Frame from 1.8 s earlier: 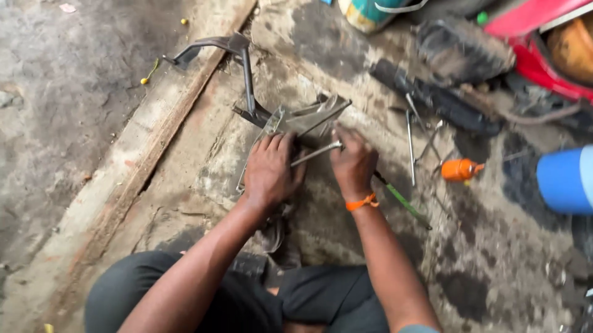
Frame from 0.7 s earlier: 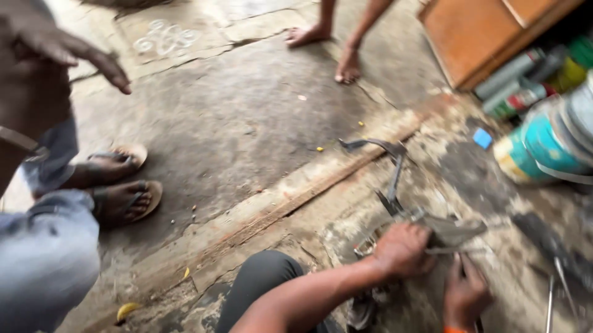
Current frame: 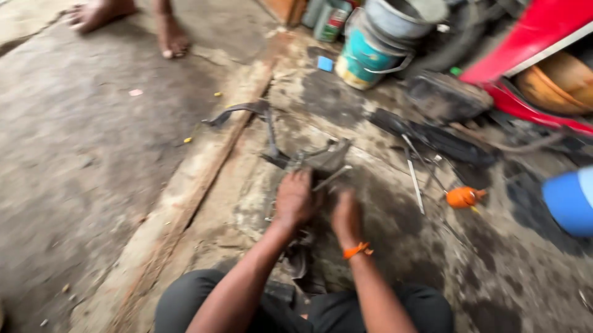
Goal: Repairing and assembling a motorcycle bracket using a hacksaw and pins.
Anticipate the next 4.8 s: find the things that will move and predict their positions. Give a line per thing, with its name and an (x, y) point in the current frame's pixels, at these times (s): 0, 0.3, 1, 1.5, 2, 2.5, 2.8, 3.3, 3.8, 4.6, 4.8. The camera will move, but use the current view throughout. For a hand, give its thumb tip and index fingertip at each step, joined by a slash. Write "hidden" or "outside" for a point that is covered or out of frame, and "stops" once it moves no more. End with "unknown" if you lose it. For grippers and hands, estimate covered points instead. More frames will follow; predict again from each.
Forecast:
green and black hacksaw blade: (342, 250) (329, 264) (329, 256) (324, 244) (431, 147) (410, 123) (403, 120) (389, 122) (406, 121) stops
left hand: (320, 192)/(309, 171) (318, 191)/(309, 169) (315, 189)/(306, 169) (314, 192)/(303, 170) (315, 191)/(303, 169) (317, 191)/(305, 169) (316, 191)/(305, 169) (306, 193)/(306, 170) (309, 189)/(305, 169) stops
right hand: (334, 190)/(338, 190) (336, 195)/(342, 184) (332, 177)/(334, 173) (341, 188)/(345, 180) (363, 163)/(360, 159) (347, 154)/(348, 150) (347, 156)/(349, 156) stops

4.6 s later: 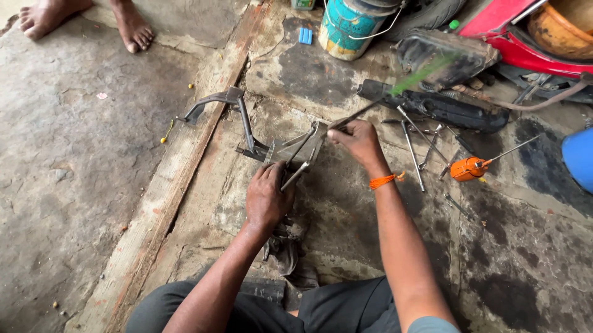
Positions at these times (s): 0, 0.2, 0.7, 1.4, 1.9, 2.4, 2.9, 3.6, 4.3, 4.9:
green and black hacksaw blade: (391, 93) (393, 90) (394, 94) (379, 90) (406, 86) (383, 85) (394, 92) (395, 99) (389, 114) (389, 105)
right hand: (327, 141)/(328, 139) (328, 139)/(329, 137) (329, 139)/(329, 138) (327, 137)/(326, 135) (341, 123)/(341, 122) (333, 135)/(335, 133) (332, 142)/(332, 139) (331, 144)/(331, 144) (329, 151)/(335, 154) (329, 152)/(332, 151)

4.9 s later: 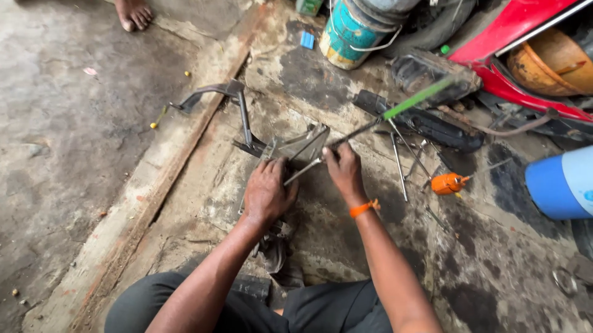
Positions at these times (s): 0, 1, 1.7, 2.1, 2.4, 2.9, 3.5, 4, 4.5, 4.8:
grey metal motorcycle bracket with long studs and stand: (277, 163) (275, 171) (278, 173) (277, 175) (278, 174) (278, 175) (277, 174) (286, 157) (286, 159) (286, 165)
green and black hacksaw blade: (385, 116) (401, 111) (367, 124) (372, 129) (387, 112) (374, 98) (389, 106) (344, 176) (331, 188) (330, 201)
left hand: (295, 182)/(282, 156) (302, 183)/(287, 154) (283, 157)/(277, 140) (284, 160)/(277, 141) (287, 161)/(277, 141) (293, 165)/(277, 139) (293, 166)/(276, 139) (273, 153)/(262, 135) (264, 148)/(257, 136) (273, 163)/(270, 141)
right hand: (324, 154)/(327, 153) (326, 147)/(326, 149) (310, 149)/(309, 149) (320, 145)/(323, 153) (318, 147)/(323, 153) (321, 150)/(323, 147) (332, 149)/(332, 147) (336, 233)/(340, 229) (327, 244)/(331, 239) (273, 269)/(271, 255)

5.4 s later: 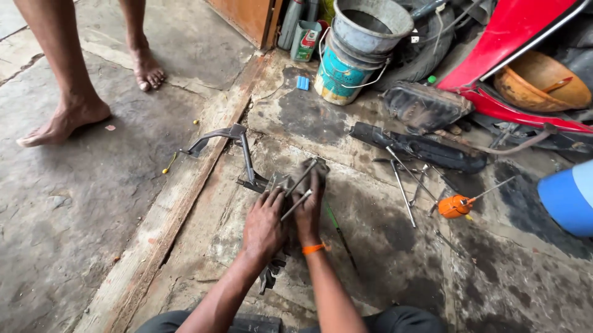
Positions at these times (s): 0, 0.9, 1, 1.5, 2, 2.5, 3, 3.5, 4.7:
grey metal motorcycle bracket with long studs and stand: (280, 199) (275, 202) (273, 202) (272, 208) (275, 203) (274, 203) (276, 206) (278, 206) (272, 204)
dirty grey rag: (311, 174) (301, 173) (292, 169) (344, 239) (305, 154) (293, 216) (287, 180) (353, 158) (323, 173)
right hand: (293, 187)/(307, 170) (284, 181)/(276, 168) (275, 169)/(276, 159) (352, 230)/(350, 220) (311, 151)/(313, 143) (286, 206)/(292, 185) (290, 189)/(277, 183) (356, 172)/(352, 157) (310, 185)/(325, 172)

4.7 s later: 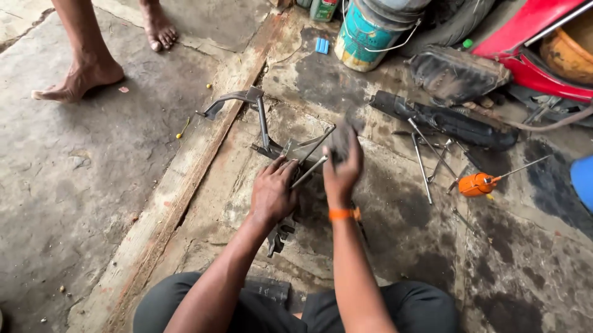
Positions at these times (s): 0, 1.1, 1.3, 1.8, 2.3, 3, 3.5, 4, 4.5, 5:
green and black hacksaw blade: (362, 231) (362, 231) (362, 231) (362, 231) (362, 231) (362, 231) (362, 231) (362, 231) (351, 193) (351, 155)
dirty grey rag: (342, 141) (300, 150) (312, 176) (297, 174) (316, 171) (286, 201) (330, 268) (325, 223) (321, 249) (305, 270)
left hand: (297, 185)/(295, 160) (294, 185)/(278, 167) (299, 184)/(277, 165) (277, 165)/(278, 172) (277, 166)/(281, 171) (269, 156)/(284, 166) (278, 163)/(276, 166) (324, 233)/(313, 211) (328, 243)/(320, 236) (326, 268)/(307, 263)
right hand: (328, 152)/(345, 139) (286, 175)/(269, 148) (304, 188)/(300, 172) (298, 179)/(293, 170) (311, 168)/(317, 172) (284, 211)/(285, 196) (323, 253)/(331, 259) (313, 228)/(314, 214) (334, 194)/(345, 185) (338, 157)/(335, 156)

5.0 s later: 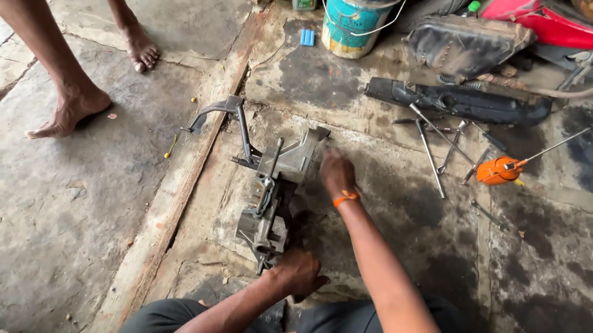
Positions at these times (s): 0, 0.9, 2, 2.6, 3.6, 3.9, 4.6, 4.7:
grey metal motorcycle bracket with long studs and stand: (273, 190) (273, 190) (267, 176) (263, 176) (264, 188) (270, 184) (278, 178) (276, 175)
green and black hacksaw blade: (332, 159) (348, 192) (345, 173) (347, 172) (353, 165) (351, 161) (322, 140) (325, 137)
dirty grey rag: (301, 285) (304, 282) (283, 268) (283, 268) hidden hidden hidden hidden
left hand: (326, 279)/(307, 274) (333, 276)/(311, 267) (281, 198)/(271, 171) (280, 190)/(265, 172) (272, 195)/(262, 180) (277, 193)/(264, 178) (281, 192)/(270, 178) (280, 191)/(270, 177)
right hand: (329, 156)/(327, 156) (347, 181)/(345, 181) (322, 136)/(319, 123) (331, 146)/(329, 130) (306, 135)/(310, 128) (313, 133)/(316, 125) (330, 135)/(327, 123) (332, 134)/(328, 122)

